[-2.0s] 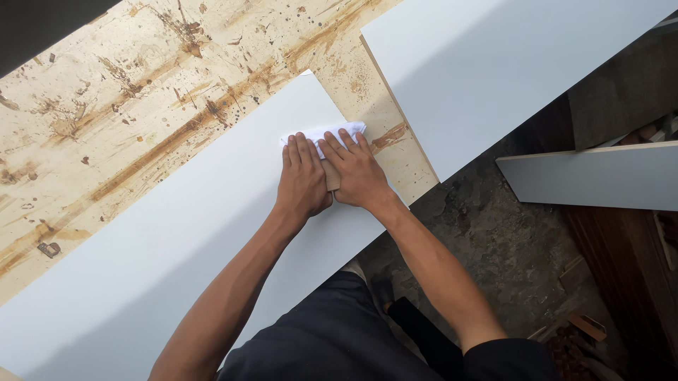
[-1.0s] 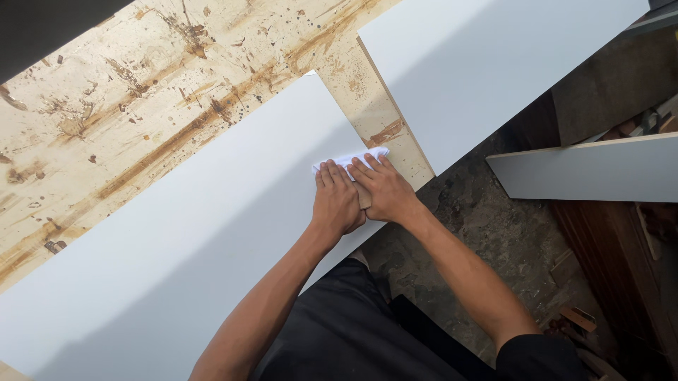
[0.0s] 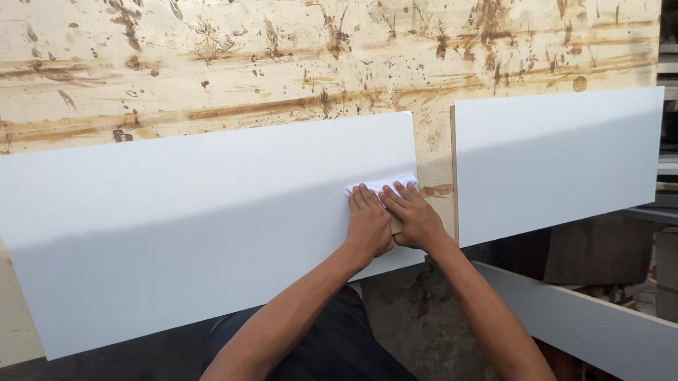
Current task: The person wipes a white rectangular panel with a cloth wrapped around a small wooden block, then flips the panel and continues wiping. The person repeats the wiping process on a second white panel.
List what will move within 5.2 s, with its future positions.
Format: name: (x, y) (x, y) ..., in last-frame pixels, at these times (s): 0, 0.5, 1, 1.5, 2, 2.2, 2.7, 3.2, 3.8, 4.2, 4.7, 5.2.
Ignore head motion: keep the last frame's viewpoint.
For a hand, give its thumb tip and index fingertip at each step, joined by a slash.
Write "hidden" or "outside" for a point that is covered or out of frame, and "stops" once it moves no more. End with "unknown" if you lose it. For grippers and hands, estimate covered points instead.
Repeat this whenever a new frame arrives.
wooden block wrapped in white cloth: (386, 201) (205, 168) (148, 196) (209, 194) (25, 187) outside (214, 237) (49, 244) (260, 254) (104, 289) (260, 263) (182, 295)
left hand: (385, 228)/(372, 191) (237, 189)/(192, 175) (176, 220)/(128, 209) (236, 205)/(185, 194) (66, 207)/(12, 195) (45, 209)/outside (254, 245)/(197, 243) (86, 268)/(42, 257) (292, 271)/(249, 258) (146, 300)/(96, 300) (295, 271)/(243, 278) (228, 299)/(176, 306)
right hand: (396, 223)/(380, 192) (250, 167)/(195, 167) (200, 194)/(141, 201) (238, 194)/(194, 193) (68, 182)/(17, 187) (63, 188)/outside (235, 259)/(198, 241) (115, 237)/(60, 242) (293, 253)/(247, 258) (151, 278)/(95, 294) (287, 258)/(247, 275) (216, 289)/(171, 308)

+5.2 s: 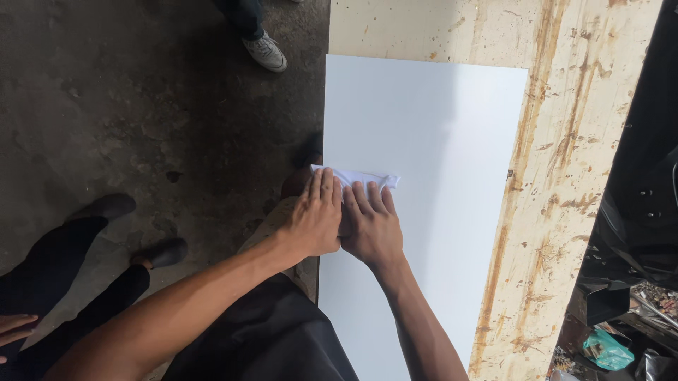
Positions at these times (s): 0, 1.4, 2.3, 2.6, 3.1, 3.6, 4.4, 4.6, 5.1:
wooden block wrapped in white cloth: (350, 192) (369, 143) (397, 224) (429, 125) (360, 307) (412, 175) (416, 178) (464, 135) (383, 314)
left hand: (332, 230)/(336, 179) (348, 177)/(356, 129) (374, 260)/(386, 218) (403, 147)/(407, 109) (335, 329)/(357, 287) (385, 204)/(405, 159) (389, 200)/(418, 164) (434, 150)/(462, 119) (364, 337)/(379, 295)
right hand: (348, 226)/(345, 184) (365, 178)/(365, 135) (393, 264)/(394, 224) (426, 157)/(417, 113) (351, 335)/(363, 299) (396, 211)/(410, 168) (387, 212)/(413, 173) (429, 158)/(461, 127) (373, 344)/(382, 305)

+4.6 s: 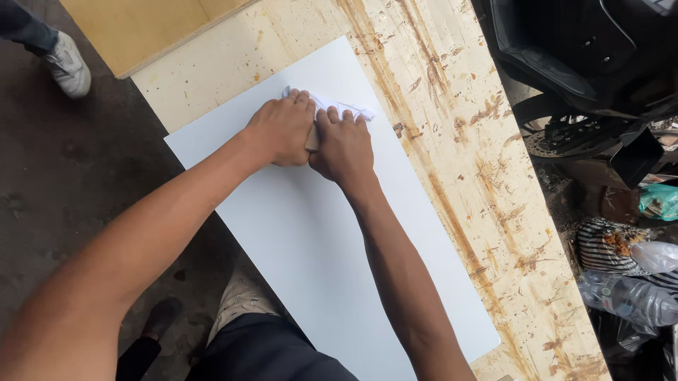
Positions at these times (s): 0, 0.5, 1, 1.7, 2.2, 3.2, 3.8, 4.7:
wooden block wrapped in white cloth: (322, 117) (358, 311) (354, 179) (407, 296) (388, 186) (401, 326) (358, 319) (271, 247)
left hand: (298, 150)/(310, 104) (347, 342)/(345, 296) (349, 217)/(343, 171) (402, 331)/(400, 290) (391, 226)/(380, 187) (387, 353)/(399, 313) (203, 155)/(178, 126) (252, 231)/(291, 249)
right hand: (308, 155)/(320, 110) (364, 342)/(353, 303) (365, 214)/(351, 173) (408, 326)/(404, 298) (400, 224)/(386, 191) (389, 351)/(398, 322) (337, 338)/(362, 315) (236, 259)/(271, 258)

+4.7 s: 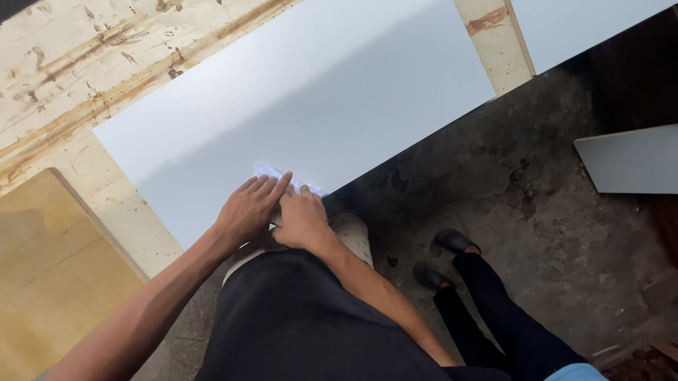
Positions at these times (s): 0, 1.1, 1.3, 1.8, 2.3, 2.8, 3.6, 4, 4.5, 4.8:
wooden block wrapped in white cloth: (284, 192) (217, 242) (248, 223) (328, 166) (398, 131) (458, 93) (226, 225) (326, 161) (451, 93) (411, 109)
left hand: (275, 207)/(291, 174) (201, 247)/(221, 232) (232, 224)/(254, 213) (309, 169)/(331, 158) (382, 123)/(404, 117) (441, 94)/(451, 86) (201, 231)/(225, 217) (305, 164)/(329, 150) (445, 91)/(446, 84) (399, 109)/(405, 99)
right hand: (282, 221)/(292, 192) (386, 149)/(388, 144) (393, 152)/(394, 147) (401, 155)/(399, 156) (373, 158)/(370, 152) (379, 159)/(367, 154) (397, 172)/(393, 156) (394, 159)/(392, 156) (388, 162)/(376, 153) (387, 159)/(385, 157)

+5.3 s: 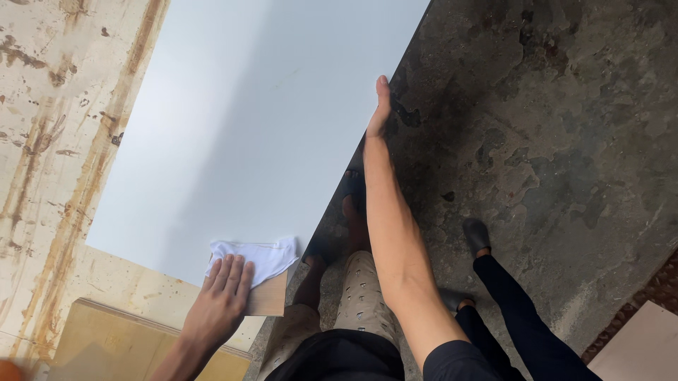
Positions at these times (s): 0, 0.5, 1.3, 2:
wooden block wrapped in white cloth: (253, 273) (318, 106) (363, 49) (288, 214)
left hand: (236, 290)/(251, 264) (298, 127)/(311, 95) (342, 58)/(348, 41) (277, 241)/(280, 212)
right hand: (383, 81)/(373, 73) (373, 91)/(371, 95) (370, 88)/(363, 90) (373, 58)/(358, 65)

